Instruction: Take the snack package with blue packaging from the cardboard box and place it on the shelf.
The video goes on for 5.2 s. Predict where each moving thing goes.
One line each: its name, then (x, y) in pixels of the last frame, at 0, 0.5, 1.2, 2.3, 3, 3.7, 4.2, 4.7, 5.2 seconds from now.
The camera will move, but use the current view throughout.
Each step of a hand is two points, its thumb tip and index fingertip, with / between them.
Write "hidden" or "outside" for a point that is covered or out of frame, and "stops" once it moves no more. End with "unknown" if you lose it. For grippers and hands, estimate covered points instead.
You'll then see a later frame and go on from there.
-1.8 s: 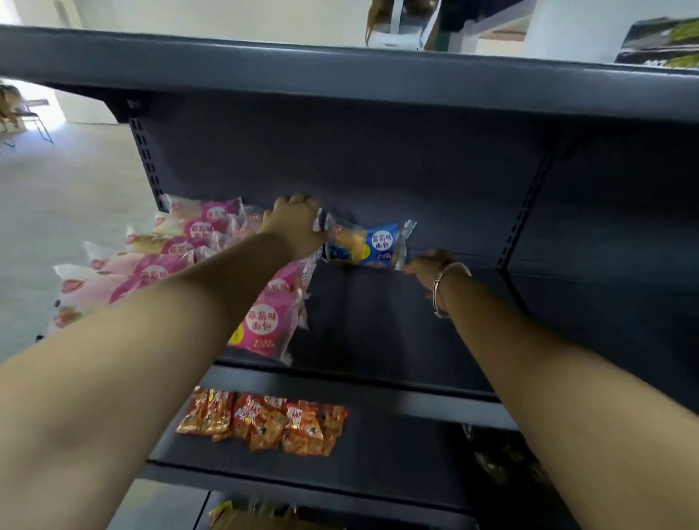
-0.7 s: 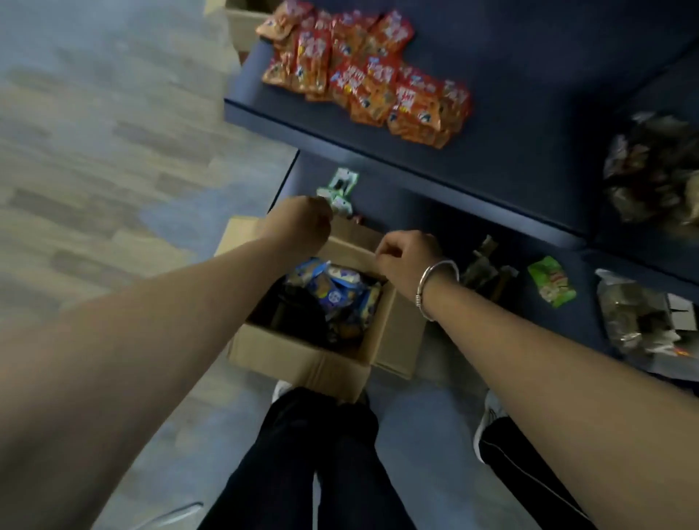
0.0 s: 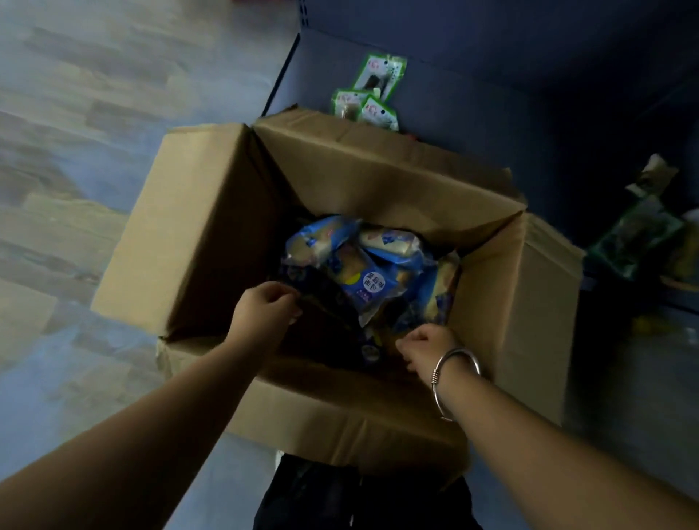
blue blueberry bread packet: (362, 279) (356, 264) (465, 118) hidden hidden hidden hidden hidden hidden
left hand: (293, 294)/(302, 293) (293, 237)/(298, 238) (291, 117)/(279, 111) unknown
right hand: (395, 342)/(397, 347) (347, 291)/(384, 254) (460, 347)/(470, 239) unknown

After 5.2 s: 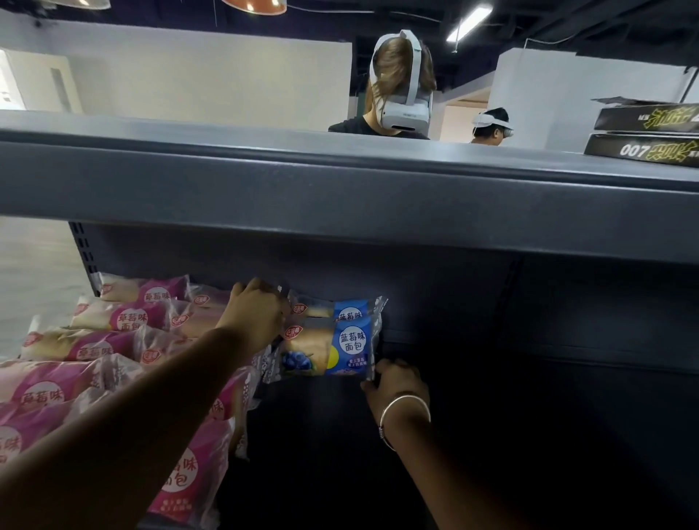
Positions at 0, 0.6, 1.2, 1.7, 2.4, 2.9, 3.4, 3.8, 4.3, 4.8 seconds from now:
blue blueberry bread packet: (324, 349) (333, 332) stops
left hand: (278, 309)/(292, 305) (266, 319)/(283, 298) outside outside outside outside outside outside outside outside
right hand: (365, 374)/(376, 366) (365, 414)/(395, 369) outside outside outside outside outside outside outside outside

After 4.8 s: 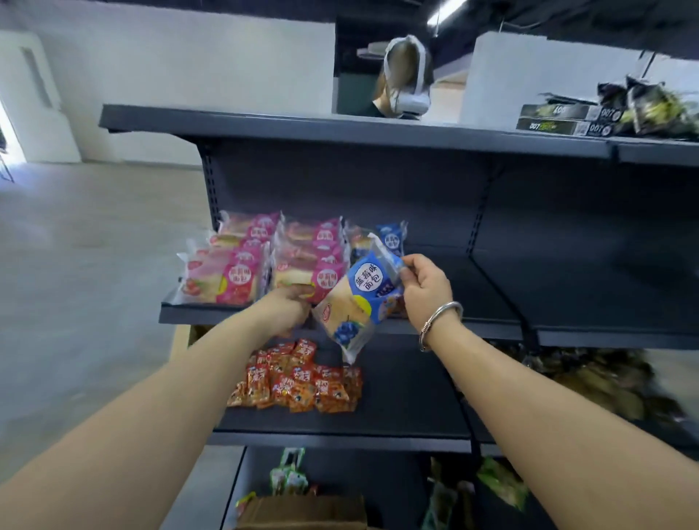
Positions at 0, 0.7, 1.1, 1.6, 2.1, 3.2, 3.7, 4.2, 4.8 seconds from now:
blue blueberry bread packet: (359, 297) (354, 274) (394, 262) (400, 250) (386, 256) (379, 257) (382, 263) stops
left hand: (302, 308)/(316, 293) (297, 261)/(311, 256) (350, 236)/(358, 234) (360, 223)/(367, 227) (350, 226)/(354, 230) (343, 234)/(351, 231) (353, 234)/(362, 223) (338, 276)/(348, 267) (298, 479)/(306, 477)
right hand: (404, 266)/(393, 268) (395, 280)/(402, 259) (437, 282)/(428, 279) (431, 269)/(430, 270) (416, 271)/(414, 274) (407, 276)/(408, 266) (413, 279)/(423, 263) (405, 312)/(409, 311) (346, 490)/(354, 487)

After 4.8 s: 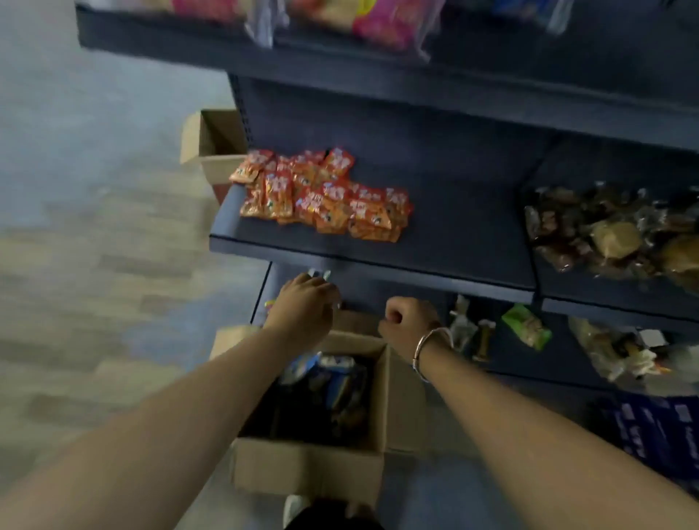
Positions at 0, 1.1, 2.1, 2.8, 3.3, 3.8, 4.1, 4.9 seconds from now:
blue blueberry bread packet: hidden (349, 415) (352, 318) outside outside outside outside outside
left hand: (326, 305)/(335, 302) (297, 399)/(300, 398) (278, 287)/(284, 294) outside outside outside outside outside
right hand: (385, 325)/(399, 327) (350, 394)/(358, 381) (386, 286)/(386, 287) outside outside outside outside outside

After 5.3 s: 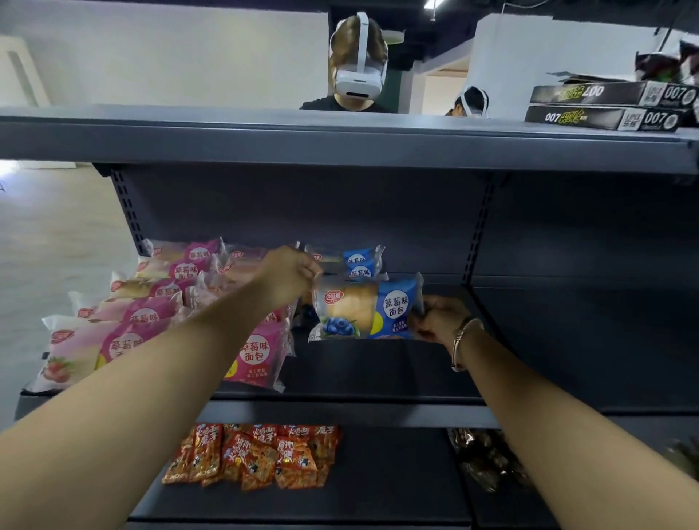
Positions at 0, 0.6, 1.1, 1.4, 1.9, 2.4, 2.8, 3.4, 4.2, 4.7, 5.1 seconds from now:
blue blueberry bread packet: (366, 308) (349, 319) (345, 322) stops
left hand: (307, 281)/(319, 273) (301, 290)/(308, 285) (297, 296)/(304, 292) (291, 297)/(303, 270) (254, 307)/(283, 253) (214, 526)/(261, 451) outside outside outside outside outside
right hand: (408, 318)/(402, 308) (388, 323)/(386, 328) (383, 333)/(381, 331) (379, 331)/(379, 326) (397, 362)/(404, 348) (377, 520)/(371, 496) outside outside outside outside outside

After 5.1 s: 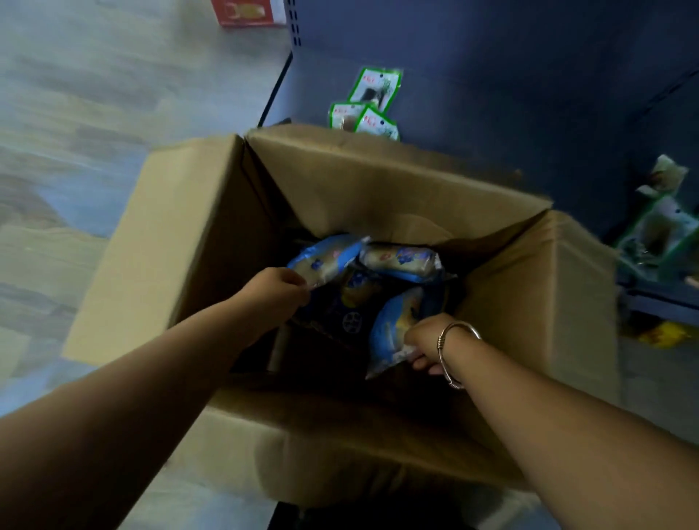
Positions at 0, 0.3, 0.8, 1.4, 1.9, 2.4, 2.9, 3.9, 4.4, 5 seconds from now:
blue blueberry bread packet: (394, 330) (488, 300) hidden hidden hidden hidden hidden hidden hidden hidden
left hand: (306, 295)/(314, 292) (318, 238)/(317, 227) unknown
right hand: (404, 334)/(406, 345) (468, 284)/(478, 301) unknown

